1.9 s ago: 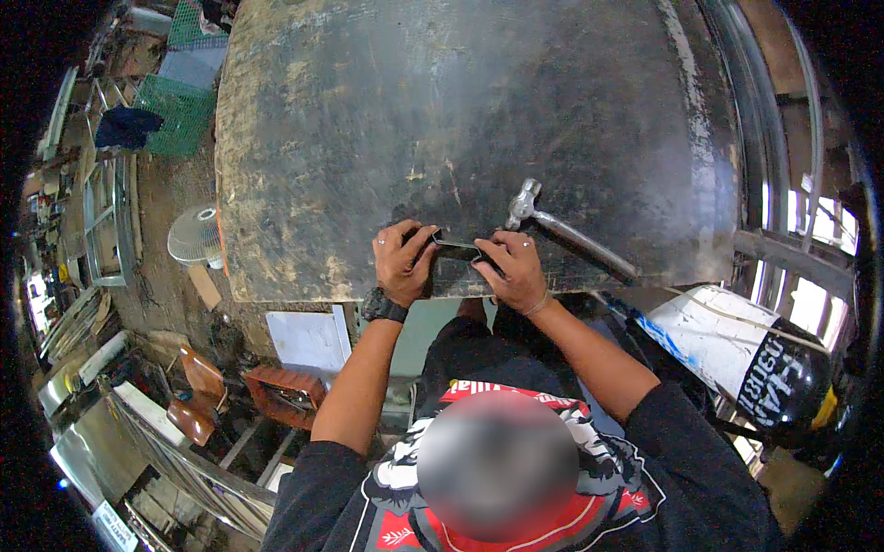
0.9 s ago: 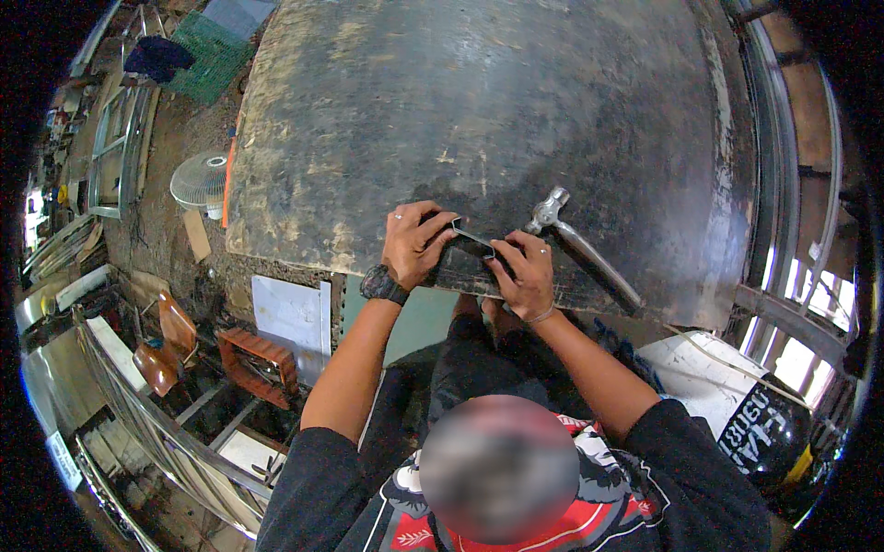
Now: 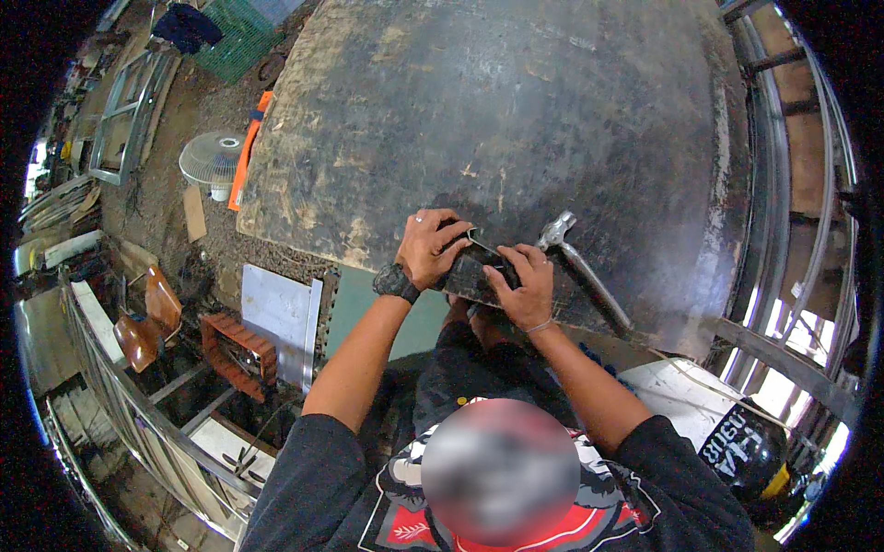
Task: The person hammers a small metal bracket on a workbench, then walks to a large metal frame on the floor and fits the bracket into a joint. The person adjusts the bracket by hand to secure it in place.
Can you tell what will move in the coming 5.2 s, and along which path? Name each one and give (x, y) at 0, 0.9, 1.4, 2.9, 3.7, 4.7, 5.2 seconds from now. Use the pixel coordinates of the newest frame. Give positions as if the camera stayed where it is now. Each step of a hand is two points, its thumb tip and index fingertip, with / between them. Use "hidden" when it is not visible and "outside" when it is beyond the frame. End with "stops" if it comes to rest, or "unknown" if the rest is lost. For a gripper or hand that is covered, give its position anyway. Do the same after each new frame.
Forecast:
metal ball-peen hammer: (580, 268) (580, 268) (580, 268) (465, 288) (464, 301) (461, 302) (569, 227)
small bent metal bracket: (464, 236) (415, 220) (454, 273) (451, 273) (450, 274) (448, 276) (459, 276)
left hand: (464, 243)/(468, 226) (416, 224)/(413, 205) (463, 287)/(467, 277) (454, 275)/(460, 277) (453, 276)/(459, 276) (450, 280)/(456, 280) (451, 280)/(463, 279)
right hand: (489, 272)/(504, 249) (498, 264)/(506, 244) (478, 291)/(477, 285) (474, 302)/(464, 272) (473, 314)/(460, 285) (471, 322)/(459, 294) (570, 246)/(575, 220)

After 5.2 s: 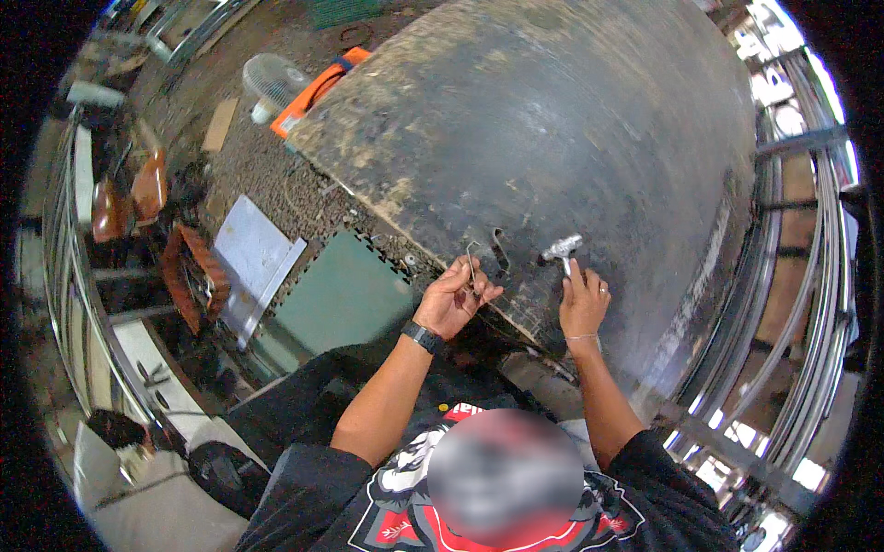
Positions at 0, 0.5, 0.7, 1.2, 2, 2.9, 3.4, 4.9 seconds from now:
metal ball-peen hammer: (568, 266) (571, 293) (571, 293) (571, 293) (571, 293) (571, 293) (571, 293) (559, 298)
small bent metal bracket: (472, 262) (467, 249) (481, 236) (486, 238) (485, 238) (481, 236) (478, 237) hidden
small bent metal bracket: hidden (511, 283) (508, 278) (507, 282) (505, 283) (502, 281) (515, 296) (474, 286)
left hand: (464, 263)/(475, 266) (477, 261)/(474, 241) (484, 254)/(495, 221) (484, 246)/(494, 230) (480, 246)/(493, 232) (478, 243)/(490, 230) (473, 242)/(488, 229) (472, 293)/(462, 287)
right hand: (565, 280)/(577, 260) (503, 282)/(515, 269) (502, 274)/(512, 262) (497, 278)/(509, 268) (498, 283)/(509, 270) (496, 283)/(507, 268) (506, 301)/(519, 291) (558, 301)/(553, 310)

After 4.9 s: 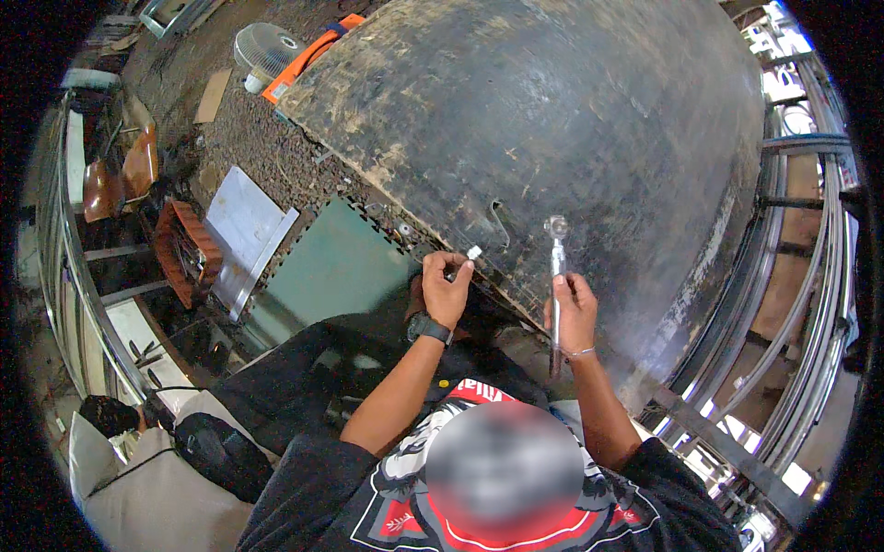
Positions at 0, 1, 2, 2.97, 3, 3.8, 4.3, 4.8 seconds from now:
metal ball-peen hammer: (558, 273) (503, 303) (564, 280) (588, 280) stops
small bent metal bracket: (470, 257) (467, 268) (461, 257) (496, 247) (496, 246) (489, 252) stops
left hand: (467, 264)/(457, 258) (467, 267)/(460, 272) (460, 263)/(461, 266) (473, 218)/(491, 195) (474, 217)/(491, 196) (475, 210)/(495, 200) (474, 209)/(494, 202) (470, 210)/(489, 203)
right hand: (557, 276)/(552, 285) (501, 315)/(508, 295) (554, 292)/(571, 280) (491, 241)/(503, 234) (489, 241)/(502, 235) (480, 254)/(495, 246) stops

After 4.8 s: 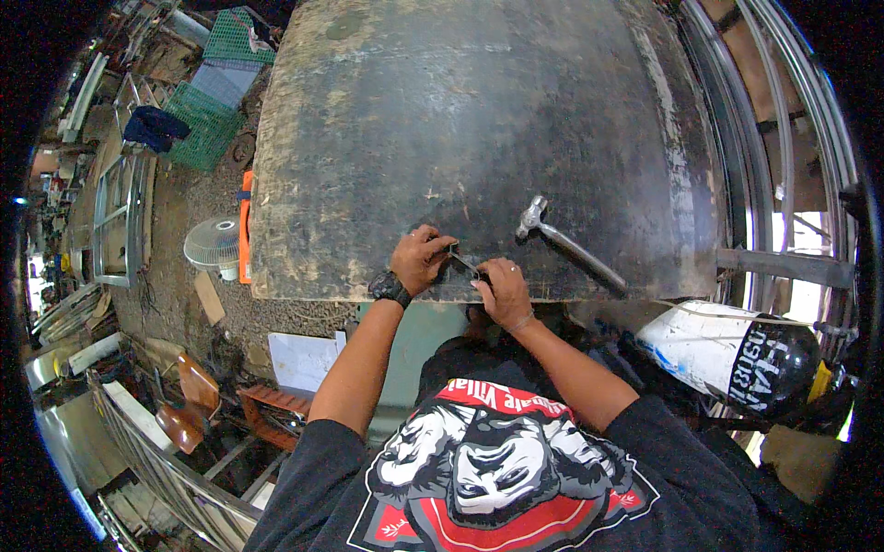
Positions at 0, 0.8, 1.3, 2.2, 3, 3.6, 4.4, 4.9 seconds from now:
metal ball-peen hammer: (566, 244) (566, 244) (566, 244) (566, 244) (566, 244) (566, 244) (566, 244) (545, 244)
small bent metal bracket: (449, 250) (448, 247) (446, 250) (447, 254) (477, 383) (454, 335) (430, 434) (399, 487)
small bent metal bracket: (482, 276) (483, 274) (507, 286) (484, 274) (471, 260) (447, 313) (429, 428) (395, 480)
left hand: (444, 257)/(452, 240) (446, 261)/(450, 228) (449, 261)/(455, 237) (445, 263)/(450, 242) (479, 383)/(468, 375) (448, 338)/(459, 327) (418, 432)/(420, 418) (400, 483)/(394, 471)
right hand: (478, 282)/(482, 269) (480, 284)/(484, 262) (499, 293)/(500, 267) (488, 282)/(483, 268) (465, 271)/(480, 256) (458, 319)/(468, 314) (517, 214)/(508, 185) (553, 218)/(554, 199)

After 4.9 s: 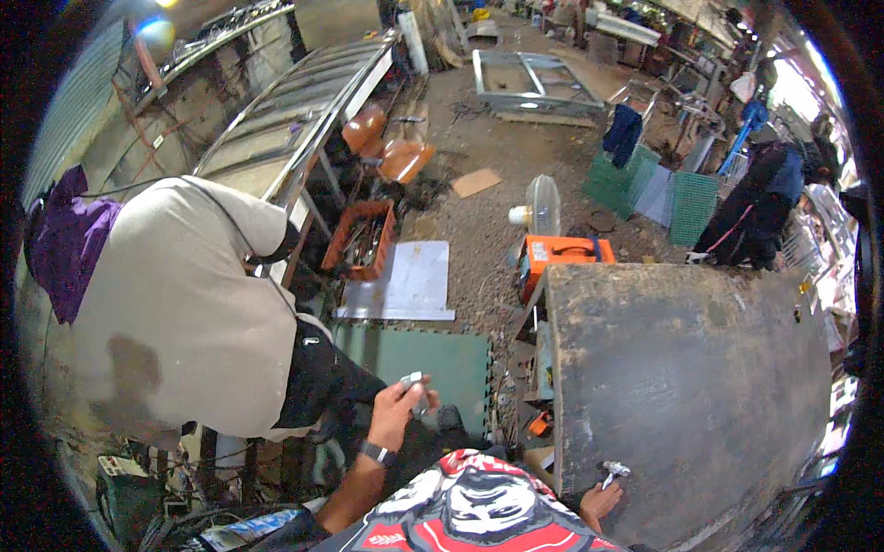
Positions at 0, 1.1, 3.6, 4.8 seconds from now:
metal ball-peen hammer: (609, 479) (591, 316) hidden hidden
small bent metal bracket: (407, 385) (448, 220) (405, 106) (519, 45)
small bent metal bracket: (417, 382) (454, 217) (408, 107) (525, 43)
left hand: (418, 388)/(425, 381) (454, 222)/(462, 223) (407, 107)/(408, 109) (518, 42)/(522, 46)
right hand: (598, 487)/(612, 485) (614, 337)/(625, 338) (415, 3)/outside (525, 43)/(524, 44)

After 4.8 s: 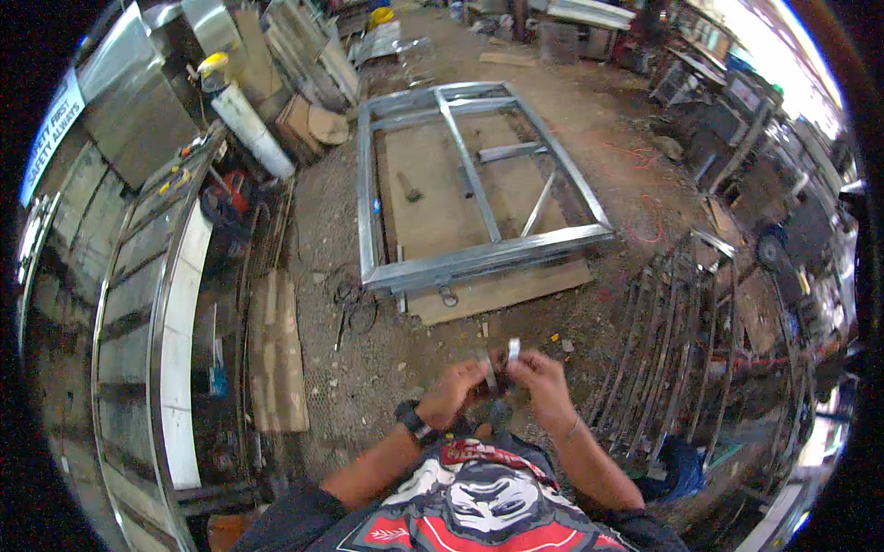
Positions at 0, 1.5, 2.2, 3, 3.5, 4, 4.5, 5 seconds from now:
small bent metal bracket: (488, 373) (396, 98) (388, 78) (405, 53) (400, 83) (393, 103) (399, 99) (405, 96)
small bent metal bracket: (512, 353) (513, 151) (460, 60) (453, 73) (460, 94) (466, 105) (455, 105) (450, 117)
left hand: (481, 365)/(499, 368) (395, 99)/(395, 100) (391, 77)/(390, 80) (404, 52)/(405, 54) (401, 83)/(403, 82) (393, 103)/(393, 103) stops
right hand: (512, 366)/(504, 362) (508, 150)/(509, 151) (459, 59)/(459, 62) (451, 73)/(453, 75) (459, 93)/(461, 95) (463, 105)/(465, 105) (455, 105)/(456, 107) (450, 116)/(450, 118)

